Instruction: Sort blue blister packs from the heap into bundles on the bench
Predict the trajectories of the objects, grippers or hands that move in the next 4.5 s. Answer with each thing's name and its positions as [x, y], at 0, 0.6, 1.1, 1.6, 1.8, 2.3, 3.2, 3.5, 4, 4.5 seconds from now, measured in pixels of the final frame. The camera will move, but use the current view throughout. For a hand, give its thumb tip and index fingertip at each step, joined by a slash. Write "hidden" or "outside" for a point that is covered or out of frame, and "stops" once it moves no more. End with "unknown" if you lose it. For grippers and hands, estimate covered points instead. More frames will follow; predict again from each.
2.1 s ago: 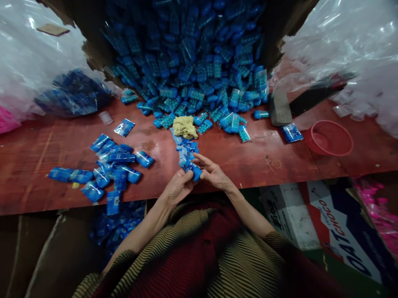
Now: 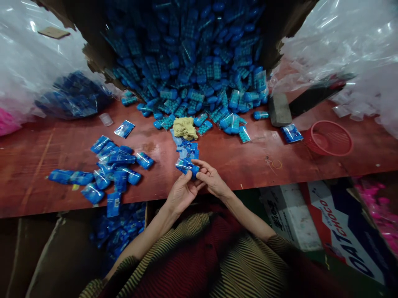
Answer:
blue bottle with teal dots: [205, 127] [205, 127] [205, 127] [205, 127] [205, 127] [205, 127] [205, 127] [205, 127] [203, 127] [208, 148]
left hand: [194, 170]/[198, 168] [175, 149]/[172, 140] [181, 142]/[177, 130] [178, 166]/[174, 160] [184, 161]/[180, 160] [188, 161]/[186, 161] [191, 159]/[191, 160] [190, 159]/[191, 160] [183, 158]/[184, 165] [182, 160]/[183, 167]
right hand: [195, 175]/[191, 160] [193, 161]/[189, 151] [185, 139]/[185, 136] [194, 160]/[192, 160] [195, 160]/[193, 160] [189, 160]/[189, 164] [195, 158]/[197, 164] [197, 155]/[201, 165] [203, 137]/[199, 130] [209, 152]/[207, 148]

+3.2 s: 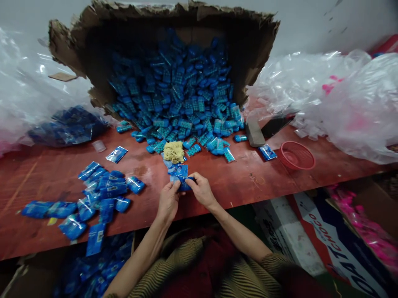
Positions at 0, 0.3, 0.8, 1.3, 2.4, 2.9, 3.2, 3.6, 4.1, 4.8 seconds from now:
blue bottle with teal dots: [194, 150] [194, 150] [193, 150] [199, 168] [196, 185] [196, 185] [195, 185] [190, 188] [186, 190] [188, 192]
blue printed plastic sleeve: [181, 183] [182, 182] [179, 184] [179, 183] [180, 188] [179, 187] [179, 188] [181, 187] [185, 188] [185, 190]
left hand: [182, 180]/[182, 181] [181, 180]/[183, 181] [175, 179]/[176, 186] [174, 182]/[175, 189] [174, 182]/[178, 187] [171, 183]/[174, 187] [172, 184]/[175, 188] [179, 183]/[180, 185] [182, 185]/[182, 182] [186, 190]/[188, 186]
right hand: [186, 178]/[188, 184] [187, 175]/[192, 185] [193, 159]/[189, 153] [200, 173]/[198, 168] [198, 189]/[194, 182] [198, 190]/[195, 182] [197, 190]/[194, 183] [191, 195]/[188, 186] [189, 200]/[190, 183] [191, 206]/[187, 176]

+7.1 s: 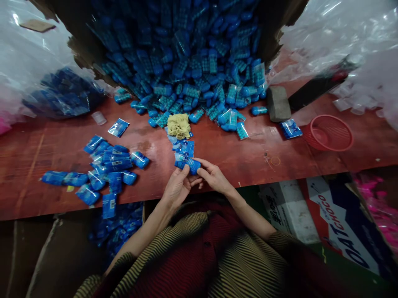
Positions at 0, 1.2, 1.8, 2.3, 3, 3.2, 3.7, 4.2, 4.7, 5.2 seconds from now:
blue bottle with teal dots: [189, 164] [190, 168] [189, 168] [188, 165] [192, 169] [194, 170] [192, 165] [189, 168] [189, 170] [190, 172]
blue printed plastic sleeve: [187, 163] [188, 167] [187, 168] [186, 163] [190, 167] [191, 168] [189, 164] [187, 167] [188, 169] [188, 171]
left hand: [190, 164]/[192, 163] [195, 168]/[196, 167] [191, 165]/[198, 170] [193, 166]/[196, 171] [186, 162]/[180, 166] [185, 162]/[179, 167] [184, 161]/[182, 165] [188, 164]/[187, 165] [189, 167]/[189, 167] [190, 169]/[191, 168]
right hand: [196, 170]/[190, 158] [196, 174]/[194, 163] [198, 166]/[195, 163] [197, 168]/[195, 165] [199, 168]/[195, 163] [197, 171]/[194, 162] [195, 169]/[197, 166] [193, 171]/[195, 167] [194, 174]/[195, 162] [194, 177]/[194, 159]

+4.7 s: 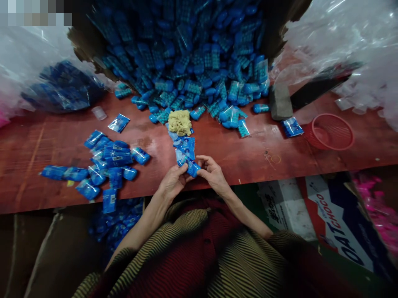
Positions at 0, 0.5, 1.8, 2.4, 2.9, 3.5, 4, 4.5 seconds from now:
right hand: [195, 171]/[196, 158] [195, 173]/[195, 156] [193, 179]/[194, 158] [192, 179]/[190, 163] [193, 175]/[191, 165] [196, 169]/[192, 162] [193, 169]/[192, 164] [192, 171]/[189, 164]

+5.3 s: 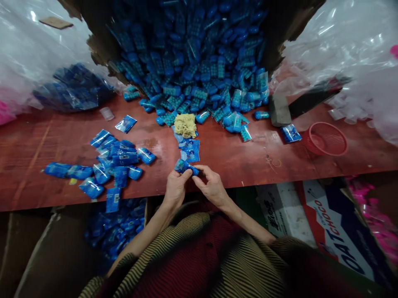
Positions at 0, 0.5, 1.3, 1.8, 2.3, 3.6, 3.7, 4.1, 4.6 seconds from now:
blue bottle with teal dots: [187, 168] [177, 169] hidden hidden hidden hidden hidden hidden hidden
blue printed plastic sleeve: [186, 168] [176, 168] hidden hidden hidden hidden hidden hidden hidden
blue printed plastic sleeve: hidden hidden hidden [189, 159] [188, 161] [178, 162] [183, 159] [189, 151] [187, 155]
blue bottle with teal dots: [203, 117] [203, 117] [203, 117] [203, 117] [203, 117] [203, 117] [203, 117] [202, 118] [209, 138]
left hand: [193, 169]/[192, 167] [183, 172]/[181, 168] [163, 164]/[160, 155] [189, 168]/[183, 155] [188, 167]/[182, 156] [179, 163]/[177, 165] [183, 159]/[182, 161] [188, 152]/[185, 154] [185, 153]/[185, 157]
right hand: [194, 177]/[190, 167] [182, 181]/[179, 167] [184, 125]/[185, 126] [193, 167]/[191, 156] [192, 163]/[192, 158] [195, 152]/[193, 154] [196, 155]/[193, 152] [206, 121]/[199, 116] [214, 141]/[205, 130]

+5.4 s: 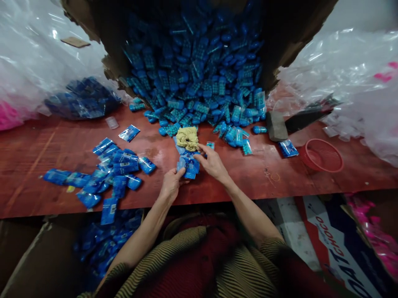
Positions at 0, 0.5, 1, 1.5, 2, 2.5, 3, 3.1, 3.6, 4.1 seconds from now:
blue printed plastic sleeve: [188, 169] [179, 175] [168, 174] [184, 174] [187, 172] [188, 172] [190, 172] [190, 172] stops
blue bottle with teal dots: [210, 147] [210, 147] [210, 147] [210, 147] [210, 147] [210, 147] [210, 147] [210, 147] [209, 148] [213, 158]
left hand: [188, 167]/[185, 170] [180, 173]/[178, 174] [170, 173]/[167, 174] [186, 173]/[183, 175] [190, 171]/[187, 172] [188, 172]/[186, 175] [189, 174]/[187, 177] [187, 173]/[186, 176] [185, 170]/[184, 177] [184, 171]/[185, 176]
right hand: [194, 154]/[193, 146] [195, 163]/[195, 155] [189, 171]/[187, 171] [186, 173]/[186, 175] [190, 170]/[193, 175] [199, 164]/[200, 175] [195, 170]/[197, 161] [196, 168]/[196, 161] [204, 148]/[209, 142] [213, 158]/[214, 147]

